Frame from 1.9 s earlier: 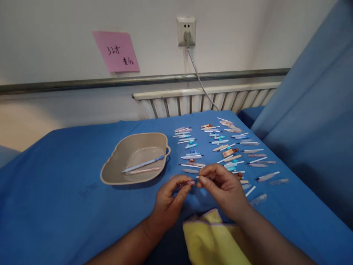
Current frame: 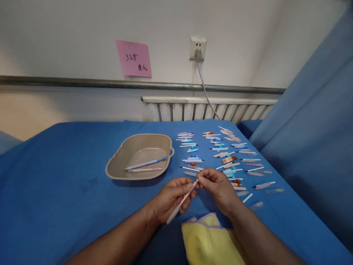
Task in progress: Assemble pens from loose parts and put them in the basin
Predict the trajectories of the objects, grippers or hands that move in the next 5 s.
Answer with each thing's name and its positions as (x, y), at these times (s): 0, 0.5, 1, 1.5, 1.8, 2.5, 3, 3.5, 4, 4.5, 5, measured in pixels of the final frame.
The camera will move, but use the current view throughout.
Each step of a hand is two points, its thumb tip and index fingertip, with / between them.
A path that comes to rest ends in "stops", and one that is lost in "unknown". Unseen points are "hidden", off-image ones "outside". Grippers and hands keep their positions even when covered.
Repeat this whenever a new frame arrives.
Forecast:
pink patterned pen: (181, 202) (181, 210) (182, 213) (190, 190) (190, 194) (188, 193) (187, 198) (183, 201) (181, 208) (191, 189) (193, 190)
small clear pen end piece: (197, 180) (196, 182) (200, 179) (201, 181) (201, 185) (199, 185) hidden hidden hidden (197, 184) (201, 188)
left hand: (195, 184)/(198, 187) (197, 188)/(196, 190) (198, 187)/(198, 189) (200, 191)/(196, 186) (199, 193)/(198, 189) (198, 192)/(197, 188) (203, 185)/(198, 183) (202, 186)/(195, 187) (193, 183)/(193, 191) (199, 191)/(195, 189) (199, 193)/(201, 193)
right hand: (198, 178)/(198, 180) (199, 180)/(198, 183) (200, 176)/(199, 179) (204, 178)/(203, 185) (205, 182)/(204, 186) (203, 182)/(202, 185) (199, 171)/(200, 173) (193, 170)/(197, 174) (194, 178)/(195, 183) (195, 181)/(198, 185) (201, 186)/(202, 187)

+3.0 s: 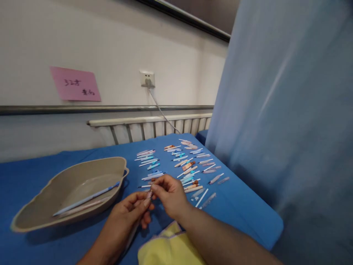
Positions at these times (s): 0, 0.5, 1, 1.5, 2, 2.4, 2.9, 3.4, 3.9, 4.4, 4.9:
pink patterned pen: (138, 221) (136, 228) (133, 238) (145, 210) (149, 211) (154, 209) (153, 209) (150, 207) (145, 208) (147, 210) (149, 210)
small clear pen end piece: hidden hidden hidden (151, 201) (157, 205) (157, 206) (157, 205) (162, 198) (160, 199) (157, 206) (156, 207)
left hand: (155, 198)/(153, 201) (157, 202)/(152, 207) (148, 202)/(149, 213) (155, 209)/(152, 209) (155, 212)/(159, 212) (155, 215)/(159, 212) (154, 214)/(160, 210) (153, 209)/(158, 204) (152, 208)/(154, 203) (152, 213)/(154, 207) (153, 215)/(155, 208)
right hand: (150, 186)/(154, 188) (148, 189)/(154, 191) (147, 196)/(152, 203) (147, 197)/(154, 204) (156, 202)/(160, 205) (156, 203)/(160, 206) (157, 204)/(159, 206) (162, 196)/(165, 200) (161, 196)/(163, 200) (158, 207)/(157, 209) (161, 207)/(159, 212)

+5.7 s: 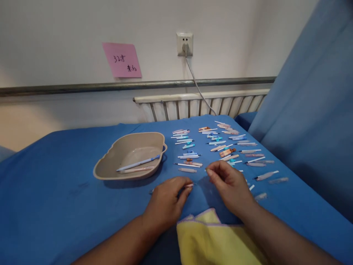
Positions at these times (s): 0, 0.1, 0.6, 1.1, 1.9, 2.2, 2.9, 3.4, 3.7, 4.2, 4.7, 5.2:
pink patterned pen: (185, 187) (185, 188) (190, 190) (186, 187) (189, 192) (192, 190) (191, 180) (191, 174) (193, 167) (190, 177) (143, 160) (144, 160)
small clear pen end piece: (206, 170) (210, 165) (197, 184) hidden hidden hidden hidden hidden (190, 188) stops
left hand: (190, 190)/(194, 186) (191, 191)/(194, 188) (193, 192)/(197, 192) (190, 191)/(193, 181) (195, 197)/(196, 186) (193, 194)/(194, 197) (189, 188)/(191, 181) (186, 188)/(187, 171) (169, 171)/(163, 154) (179, 184)/(185, 179) (137, 161)/(135, 161) (137, 160)/(138, 159)
right hand: (209, 171)/(208, 174) (213, 164)/(213, 171) (200, 184)/(200, 185) (196, 187)/(194, 189) (200, 185)/(203, 192) (202, 180)/(206, 189) (204, 170)/(208, 180) (207, 167)/(210, 180) (212, 162)/(212, 175) (204, 176)/(199, 186) (193, 188)/(190, 192) (200, 176)/(198, 182)

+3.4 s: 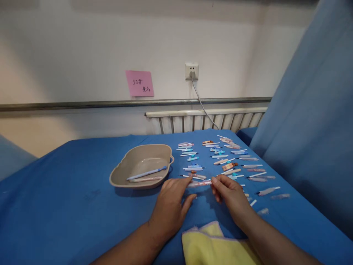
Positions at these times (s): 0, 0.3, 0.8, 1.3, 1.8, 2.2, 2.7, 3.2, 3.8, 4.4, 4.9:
pink patterned pen: (197, 184) (199, 178) (196, 187) (152, 169) (153, 169) (149, 167) stops
translucent pen barrel: (192, 182) (192, 182) (192, 182) (192, 182) (192, 182) (192, 182) (192, 182) (195, 181) (196, 192) (194, 189) hidden
left hand: (193, 196)/(194, 180) (178, 179)/(173, 164) (187, 192)/(192, 188) (147, 170)/(146, 170) (148, 169)/(149, 168) (189, 190)/(196, 187) (187, 186)/(192, 181) (187, 183)/(191, 174) (192, 193)/(195, 193) (189, 191)/(191, 187) (200, 201)/(203, 195)
right hand: (212, 177)/(215, 191) (216, 173)/(216, 186) (210, 185)/(205, 195) (200, 197)/(196, 202) (206, 186)/(204, 192) (213, 175)/(212, 178) (206, 185)/(205, 183) (205, 183)/(205, 183) (199, 184)/(203, 192) (203, 180)/(198, 177) (201, 182)/(197, 181)

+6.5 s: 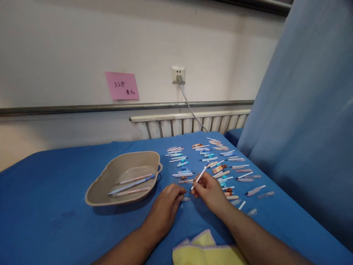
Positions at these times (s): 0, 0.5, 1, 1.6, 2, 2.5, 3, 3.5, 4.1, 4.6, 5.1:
white ink refill with dark tip: (199, 177) (198, 180) (192, 189) (204, 179) (200, 182) (195, 187) (194, 188) (191, 190) (192, 190) (191, 193) (179, 177)
left hand: (183, 197)/(188, 196) (183, 193)/(182, 191) (183, 192)/(179, 191) (182, 193)/(182, 190) (184, 195)/(183, 187) (184, 198)/(182, 189) (181, 197)/(176, 186) (180, 195)/(178, 194) (181, 197)/(183, 200) (183, 206)/(186, 210) (179, 191)/(178, 194)
right hand: (192, 183)/(193, 183) (194, 181)/(194, 186) (188, 188)/(189, 178) (203, 175)/(198, 181) (201, 178)/(197, 184) (194, 183)/(192, 189) (193, 186)/(192, 188) (191, 189)/(192, 192) (190, 186)/(192, 193) (188, 190)/(190, 196) (186, 200)/(183, 200)

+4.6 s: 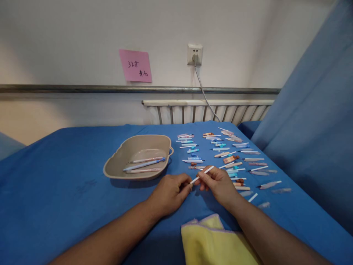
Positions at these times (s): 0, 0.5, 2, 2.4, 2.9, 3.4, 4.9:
white ink refill with dark tip: (201, 176) (189, 160) (201, 174) (199, 174) (193, 177) (194, 175) (195, 170)
translucent pen barrel: (195, 183) (191, 183) (219, 157) (209, 166) (204, 175) (203, 175) (198, 178)
left hand: (192, 187)/(195, 191) (189, 172)/(187, 175) (193, 185)/(193, 191) (194, 181)/(195, 182) (191, 179)/(191, 176) (191, 177)/(191, 177) (190, 172)/(189, 178)
right hand: (198, 173)/(199, 179) (194, 183)/(191, 182) (217, 157)/(218, 160) (203, 169)/(206, 167) (200, 177)/(201, 177) (201, 175)/(201, 175) (197, 180)/(196, 177)

